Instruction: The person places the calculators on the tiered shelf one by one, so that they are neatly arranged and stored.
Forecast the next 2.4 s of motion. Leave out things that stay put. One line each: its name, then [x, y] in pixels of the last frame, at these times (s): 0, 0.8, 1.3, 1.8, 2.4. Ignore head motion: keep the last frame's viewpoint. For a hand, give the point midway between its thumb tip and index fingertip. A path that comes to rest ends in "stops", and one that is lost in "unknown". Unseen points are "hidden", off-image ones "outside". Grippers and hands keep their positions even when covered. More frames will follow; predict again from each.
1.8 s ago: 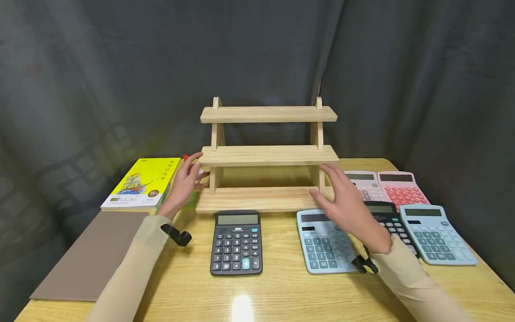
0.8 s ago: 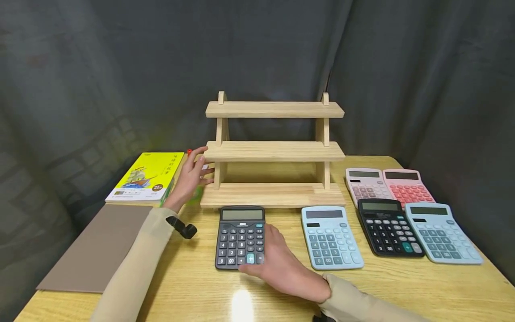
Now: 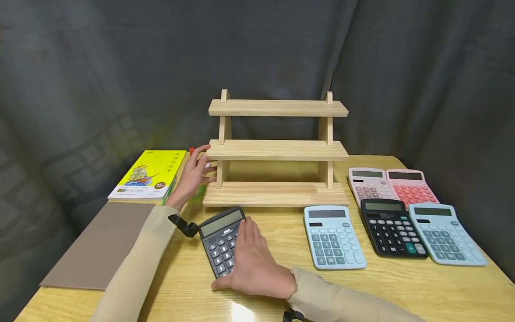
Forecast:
black calculator with dark keys: [228, 242] [232, 242] [238, 237] [263, 180] [258, 112]
right hand: [229, 253] [237, 256] [247, 249] [262, 190] [261, 117]

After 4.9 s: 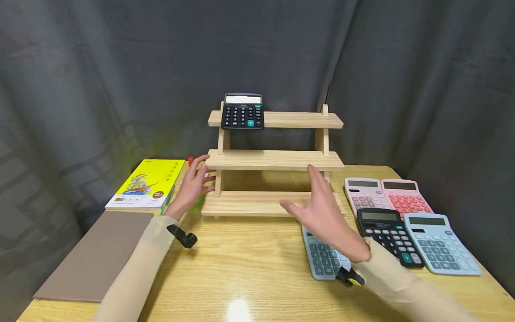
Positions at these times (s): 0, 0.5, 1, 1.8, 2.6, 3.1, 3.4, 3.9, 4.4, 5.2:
light blue calculator: [331, 248] [331, 248] [331, 248] [328, 247] [334, 226] [331, 170] [320, 140] [309, 116] stops
right hand: [299, 182] [332, 234] [339, 256] [332, 259] [340, 236] [333, 177] [320, 143] [306, 122] [304, 115] [313, 111]

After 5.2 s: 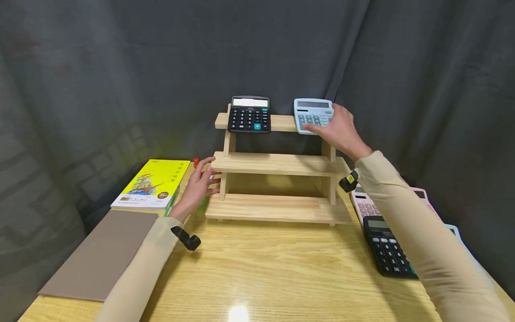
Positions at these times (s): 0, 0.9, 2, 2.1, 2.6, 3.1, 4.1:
black calculator with grey keys: [391, 246] [391, 246] [391, 246] [394, 245] [387, 246] [385, 245] [385, 236]
right hand: [321, 115] [387, 206] [400, 252] [398, 252] [397, 256] [393, 253] [396, 243]

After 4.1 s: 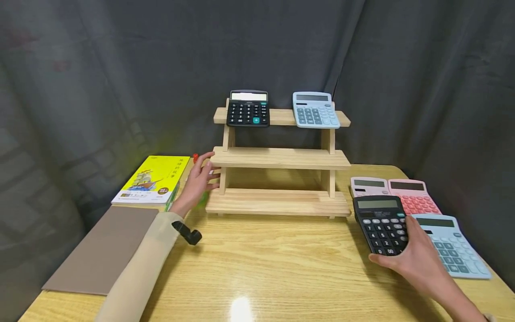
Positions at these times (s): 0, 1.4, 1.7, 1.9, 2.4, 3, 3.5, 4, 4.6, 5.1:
black calculator with grey keys: [385, 227] [268, 161] [256, 156] [254, 155] [246, 152] stops
right hand: [394, 235] [272, 167] [258, 160] [254, 159] [244, 158] [242, 156] [242, 155] [246, 154] [281, 165] [341, 195]

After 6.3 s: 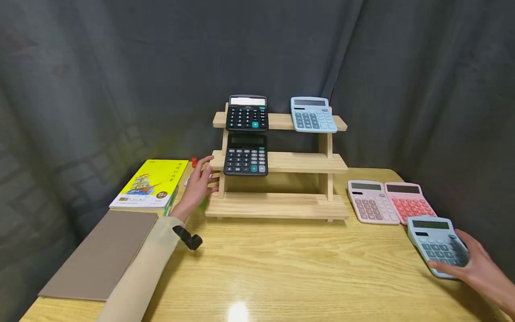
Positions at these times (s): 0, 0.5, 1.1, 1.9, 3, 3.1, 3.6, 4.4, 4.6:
light blue calculator: [443, 247] [441, 246] [438, 245] [439, 241] [370, 185] [360, 181] [322, 163] [312, 158] [312, 157]
right hand: [454, 245] [457, 252] [456, 258] [458, 252] [379, 193] [369, 188] [331, 171] [319, 164] [318, 164]

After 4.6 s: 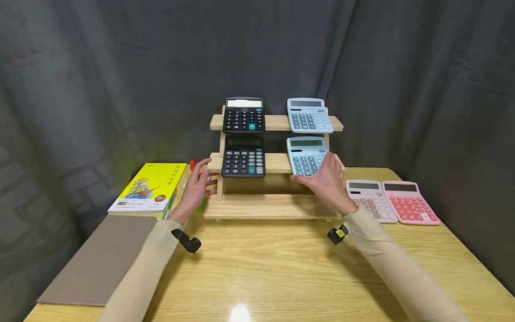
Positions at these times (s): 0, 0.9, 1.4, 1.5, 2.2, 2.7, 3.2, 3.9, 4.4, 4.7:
right hand: [315, 164] [313, 163] [342, 160] [356, 161] [374, 200] [369, 203] [366, 207] [366, 203] [376, 200] [385, 203]

